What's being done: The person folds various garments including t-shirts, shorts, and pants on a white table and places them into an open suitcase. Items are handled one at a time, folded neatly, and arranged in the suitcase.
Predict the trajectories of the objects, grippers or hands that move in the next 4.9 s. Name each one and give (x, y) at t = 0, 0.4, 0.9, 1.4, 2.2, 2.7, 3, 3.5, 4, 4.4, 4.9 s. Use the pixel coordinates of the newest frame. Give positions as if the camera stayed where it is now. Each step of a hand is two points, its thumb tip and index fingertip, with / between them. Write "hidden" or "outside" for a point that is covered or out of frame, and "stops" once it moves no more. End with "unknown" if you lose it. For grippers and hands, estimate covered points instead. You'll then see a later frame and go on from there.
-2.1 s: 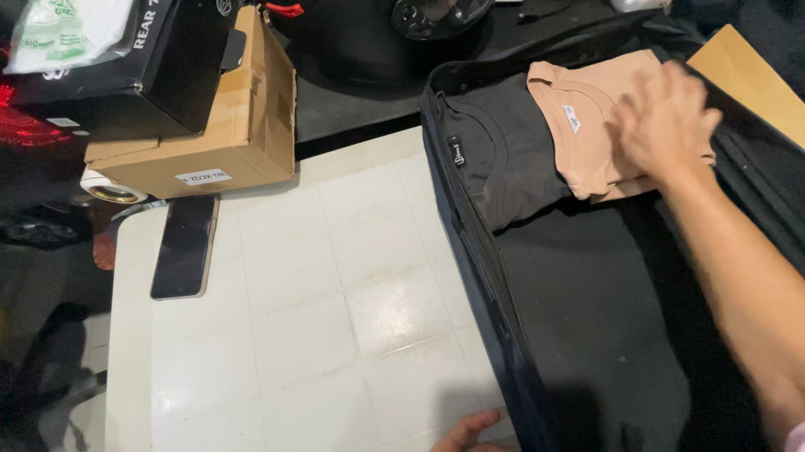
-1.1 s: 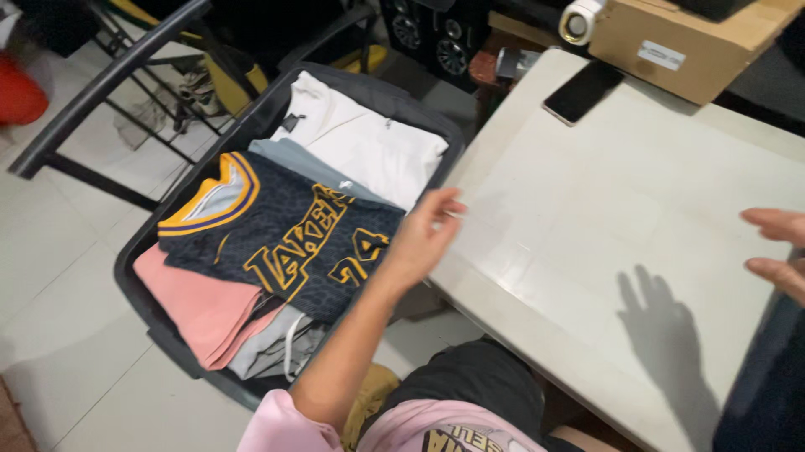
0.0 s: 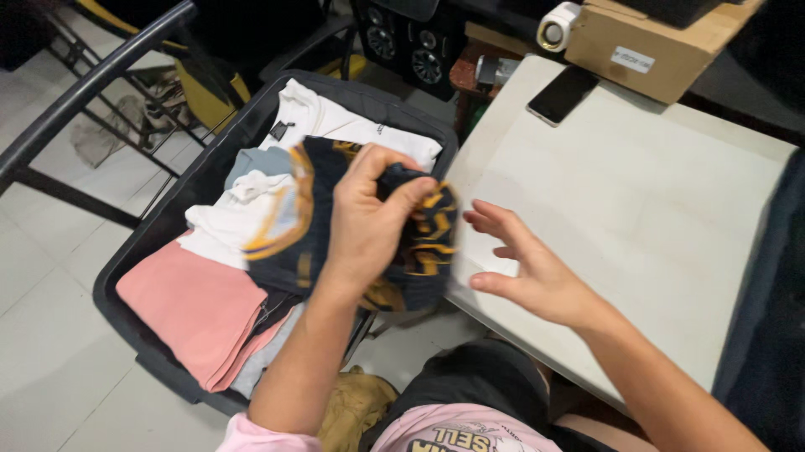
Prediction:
black and yellow Lakers jersey: (337, 226) (603, 229) outside (605, 289) (609, 258) (629, 254) outside outside outside outside outside
left hand: (428, 182)/(415, 179) (611, 102)/(598, 96) (675, 173)/(666, 155) (531, 365)/(532, 338) (544, 268)/(539, 268) (522, 248)/(530, 240) (518, 248)/(525, 240) (516, 239)/(527, 234) (503, 236)/(517, 232) stops
right hand: (479, 278)/(478, 211) (663, 250)/(659, 205) outside (650, 406)/(657, 396) (595, 277)/(622, 235) (657, 293)/(663, 270) outside outside outside outside outside

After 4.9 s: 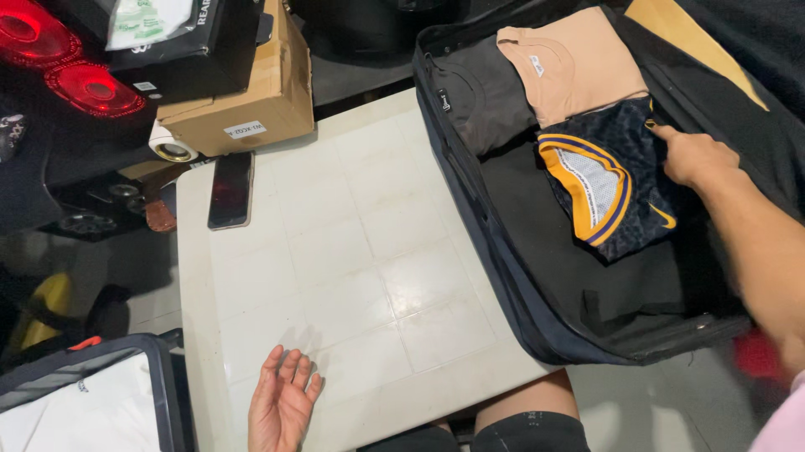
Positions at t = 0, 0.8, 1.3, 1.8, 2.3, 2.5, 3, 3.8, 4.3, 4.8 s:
pink and black folded shorts: outside outside outside outside outside outside outside outside outside (410, 335)
left hand: (270, 369)/(279, 350) (281, 365)/(282, 349) (159, 424)/(154, 410) outside outside outside outside outside outside (343, 435)/(307, 379)
right hand: (669, 164)/(658, 130) (507, 167)/(506, 127) (319, 416)/(300, 377) (316, 412)/(299, 381) (321, 407)/(306, 383) (324, 409)/(309, 386) (331, 411)/(316, 389) (326, 387)/(311, 370) outside (487, 387)/(469, 378)

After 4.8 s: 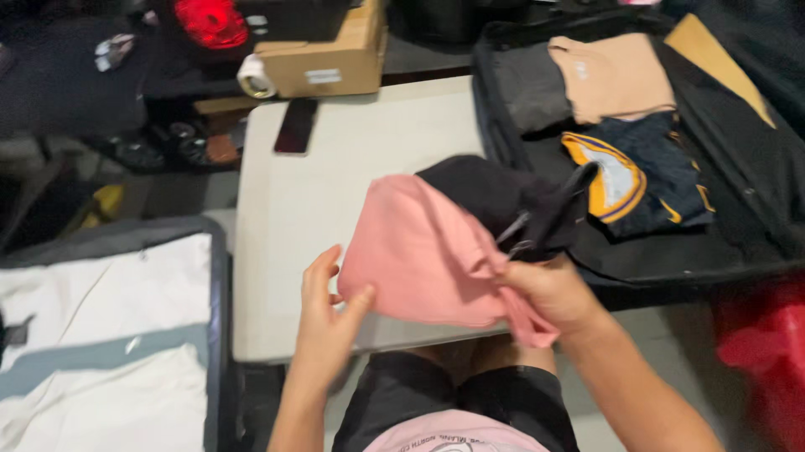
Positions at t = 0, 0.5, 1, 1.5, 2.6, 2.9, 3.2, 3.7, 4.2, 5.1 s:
pink and black folded shorts: (434, 251) (704, 192) (695, 259) (701, 261) (711, 255) (700, 269) (703, 255) (694, 256) (645, 250) (645, 250)
left hand: (374, 292)/(350, 249) (604, 176)/(586, 146) (635, 251)/(592, 211) (666, 255)/(602, 228) (646, 282)/(654, 209) (645, 284)/(634, 242) (653, 271)/(650, 211) (637, 250)/(627, 228) (547, 198)/(535, 192) (169, 288)/(146, 273)
right hand: (502, 270)/(488, 263) outside/(796, 195) (759, 250)/(775, 243) (727, 259)/(773, 223) (719, 233)/(713, 207) (705, 254)/(707, 247) (700, 236)/(684, 205) (685, 240)/(677, 235) (588, 167)/(578, 147) (483, 203)/(477, 190)

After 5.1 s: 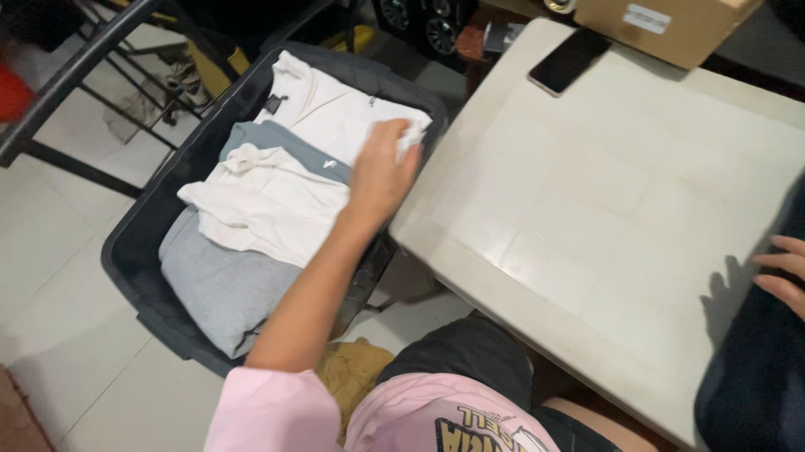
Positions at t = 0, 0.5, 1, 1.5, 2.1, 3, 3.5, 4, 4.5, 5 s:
small white top: (267, 203) (285, 199) (356, 174) (665, 209) (670, 216) (537, 265) (531, 256) outside outside outside
left hand: (418, 156)/(411, 131) (357, 208)/(349, 196) (294, 131)/(276, 103) (597, 163)/(600, 81) (725, 188)/(707, 153) (497, 241)/(483, 224) (504, 229)/(493, 216) (578, 265)/(575, 247) outside outside
right hand: (737, 280)/(742, 261) (672, 246)/(674, 215) (500, 252)/(496, 187) (795, 171)/(779, 155) outside (603, 253)/(607, 225) (592, 286)/(585, 270) outside outside outside

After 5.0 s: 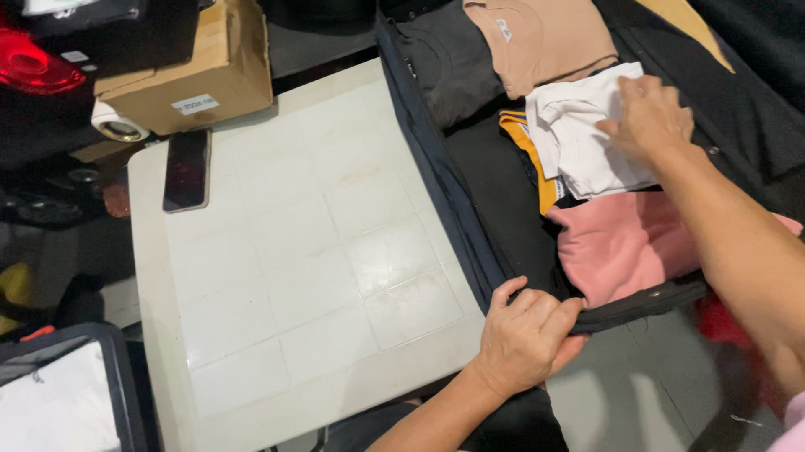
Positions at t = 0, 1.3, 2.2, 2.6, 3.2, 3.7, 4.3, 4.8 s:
blue-gray top: (94, 447) (94, 447) (94, 447) (94, 447) (94, 447) (94, 447) outside hidden
left hand: (583, 338)/(581, 303) (573, 339)/(569, 311) (568, 335)/(566, 311) (569, 336)/(567, 312) (332, 339)/(310, 307) (111, 441)/(51, 429) (152, 432)/(90, 426) outside
right hand: (599, 138)/(623, 92) (561, 160)/(568, 118) (567, 158)/(577, 120) (568, 159)/(578, 121) unknown

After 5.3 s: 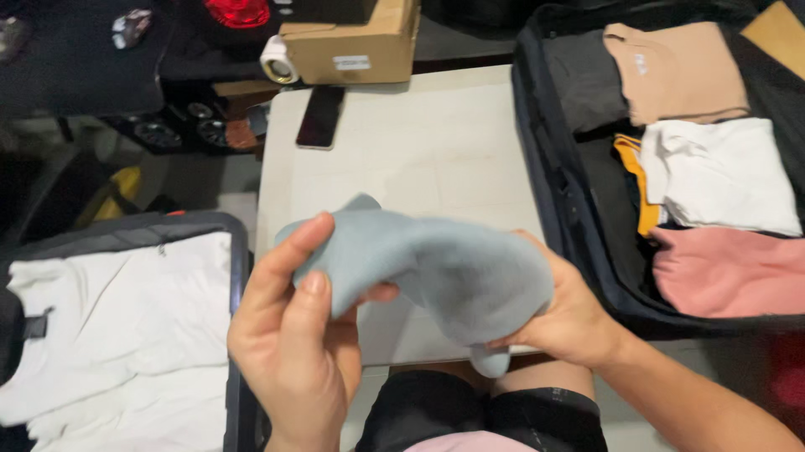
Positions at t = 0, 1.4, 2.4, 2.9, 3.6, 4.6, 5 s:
blue-gray top: (421, 270) (445, 265) (763, 120) (635, 185) (616, 182) hidden hidden
left hand: (321, 270)/(330, 223) (383, 248)/(365, 235) (637, 289)/(650, 262) (671, 300)/(655, 295) (658, 304)/(651, 292) (226, 312)/(195, 290) (234, 295)/(214, 292)
right hand: (482, 337)/(474, 245) (447, 324)/(432, 273) outside (657, 175)/(656, 172) (622, 186)/(646, 147) unknown

